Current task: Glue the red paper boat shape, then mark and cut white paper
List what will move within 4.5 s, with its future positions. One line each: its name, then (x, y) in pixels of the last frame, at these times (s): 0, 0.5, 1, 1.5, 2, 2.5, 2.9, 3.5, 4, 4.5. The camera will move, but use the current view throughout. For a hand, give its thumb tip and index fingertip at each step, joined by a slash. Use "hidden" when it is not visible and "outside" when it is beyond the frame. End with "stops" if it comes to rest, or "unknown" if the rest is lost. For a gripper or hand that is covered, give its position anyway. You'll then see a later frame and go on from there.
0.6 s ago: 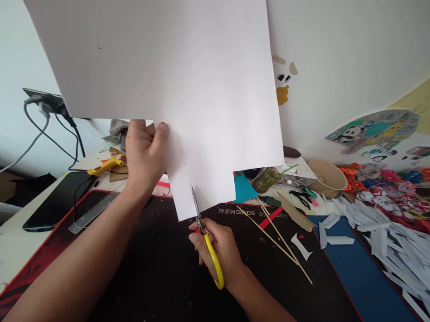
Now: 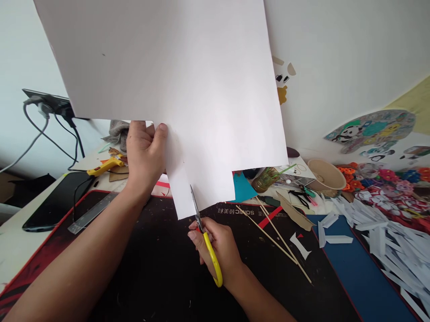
large white paper sheet: (180, 91) (181, 92) (180, 92) (181, 93) (183, 93) (180, 93) (178, 93) (176, 92) (171, 90) hidden
left hand: (168, 128)/(156, 131) (169, 128)/(157, 131) (169, 127)/(155, 132) (166, 128)/(157, 130) (168, 129)/(157, 132) (165, 129)/(158, 128) (164, 128)/(159, 125) (167, 126)/(156, 126) (164, 125)/(154, 118) unknown
right hand: (185, 233)/(189, 233) (187, 232)/(190, 235) (186, 232)/(190, 236) (187, 231)/(191, 236) (187, 233)/(191, 235) (177, 253)/(186, 230) (175, 267)/(184, 231) (174, 268)/(184, 231) (173, 274)/(182, 231) (174, 269)/(181, 229)

